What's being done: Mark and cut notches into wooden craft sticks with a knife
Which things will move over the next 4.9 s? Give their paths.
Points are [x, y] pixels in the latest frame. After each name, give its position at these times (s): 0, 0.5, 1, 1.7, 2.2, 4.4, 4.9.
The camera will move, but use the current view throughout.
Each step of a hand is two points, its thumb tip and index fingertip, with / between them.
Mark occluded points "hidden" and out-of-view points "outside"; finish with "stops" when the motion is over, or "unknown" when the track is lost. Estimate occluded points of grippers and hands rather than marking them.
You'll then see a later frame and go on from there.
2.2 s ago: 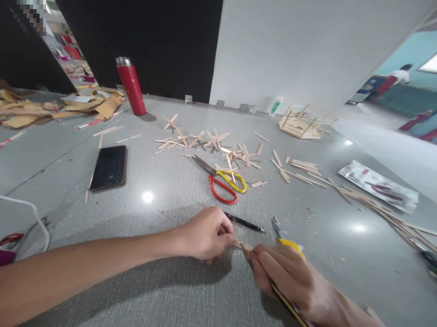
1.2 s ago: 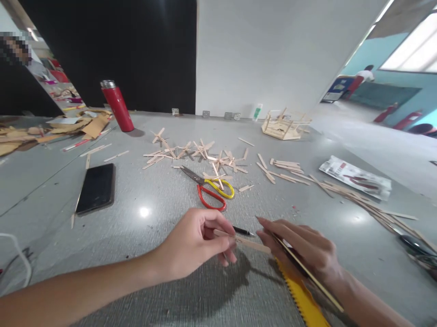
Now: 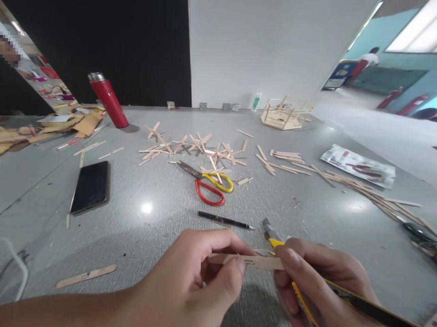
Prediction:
wooden craft stick with pencil marks: [249, 262] [258, 260] [231, 260] [228, 256] [228, 257] [279, 279] [267, 259]
yellow and black pencil: [338, 291] [360, 304] [314, 286] [293, 279] [291, 277] hidden hidden
left hand: [262, 258]/[259, 273] [264, 255]/[255, 267] [229, 256]/[220, 273] [222, 251]/[215, 266] [225, 256]/[214, 267] [234, 270]/[273, 251] [270, 265]/[275, 283]
right hand: [274, 246]/[274, 291] [298, 244]/[280, 275] [258, 246]/[264, 278] [236, 250]/[257, 271] [236, 248]/[255, 271] unknown

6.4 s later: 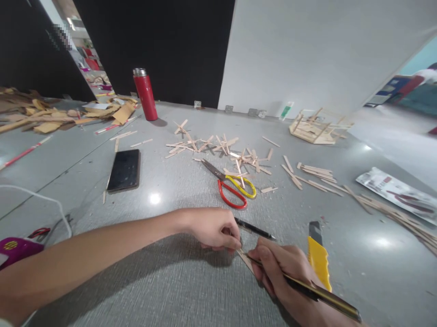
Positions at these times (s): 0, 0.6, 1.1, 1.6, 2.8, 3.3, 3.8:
wooden craft stick with pencil marks: [244, 257] [244, 256] [244, 256] [243, 256] [284, 246] [308, 271] [295, 265]
yellow and black pencil: [306, 288] [308, 291] [308, 294] [306, 299] [319, 301] [333, 305] [348, 310]
left hand: [239, 251]/[227, 254] [239, 249]/[227, 254] [240, 250]/[228, 254] [241, 250]/[228, 255] [279, 242]/[267, 259] [321, 269]/[317, 288] [330, 312]/[299, 279]
right hand: [253, 247]/[260, 278] [254, 250]/[261, 279] [253, 253]/[261, 279] [251, 257]/[262, 284] [289, 274]/[290, 273] unknown

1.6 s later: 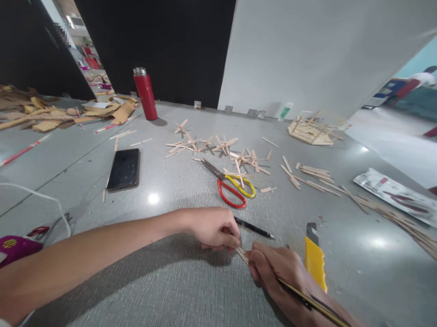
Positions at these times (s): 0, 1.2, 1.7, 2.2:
wooden craft stick with pencil marks: [242, 254] [283, 244] [307, 268] [294, 263]
yellow and black pencil: [304, 296] [317, 297] [330, 301] [345, 305]
left hand: [240, 249]/[227, 253] [278, 240]/[266, 257] [319, 265]/[315, 285] [327, 307]/[297, 276]
right hand: [250, 255]/[261, 282] [287, 271]/[289, 270] unknown

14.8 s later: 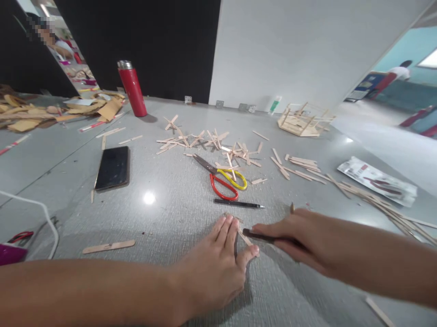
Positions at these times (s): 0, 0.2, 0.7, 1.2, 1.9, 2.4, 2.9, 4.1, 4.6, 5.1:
wooden craft stick with pencil marks: [246, 239] [245, 239] [245, 239] [246, 239] [246, 239] [244, 259] [307, 249] hidden [346, 298] [309, 256]
yellow utility knife: [287, 243] [297, 240] [300, 247] [279, 245] [281, 244] [288, 230] [334, 246] stops
left hand: [245, 272]/[256, 245] [245, 275]/[256, 246] [242, 273]/[255, 245] [243, 271]/[255, 246] [243, 270]/[253, 246] [227, 256]/[230, 256] [336, 270]/[300, 267] unknown
right hand: [271, 241]/[249, 236] [273, 236]/[256, 233] [275, 241]/[255, 232] [285, 245]/[253, 233] [293, 245]/[251, 232] [290, 225]/[269, 201] [332, 231]/[299, 265] unknown

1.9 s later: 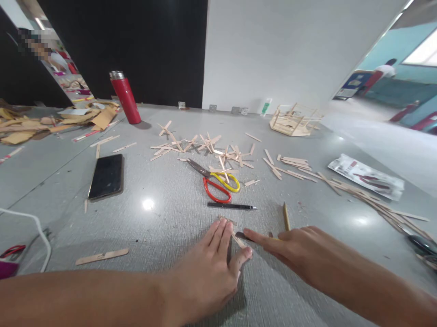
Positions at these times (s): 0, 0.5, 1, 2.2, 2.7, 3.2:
wooden craft stick with pencil marks: [239, 241] [238, 261] [280, 246] [318, 303] [306, 290] [281, 252]
yellow utility knife: [270, 243] [278, 229] [295, 242] stops
left hand: [236, 271]/[246, 247] [220, 258]/[224, 258] [300, 264]/[278, 264] unknown
right hand: [283, 243]/[242, 233] [280, 224]/[260, 201] [298, 228]/[276, 262] unknown

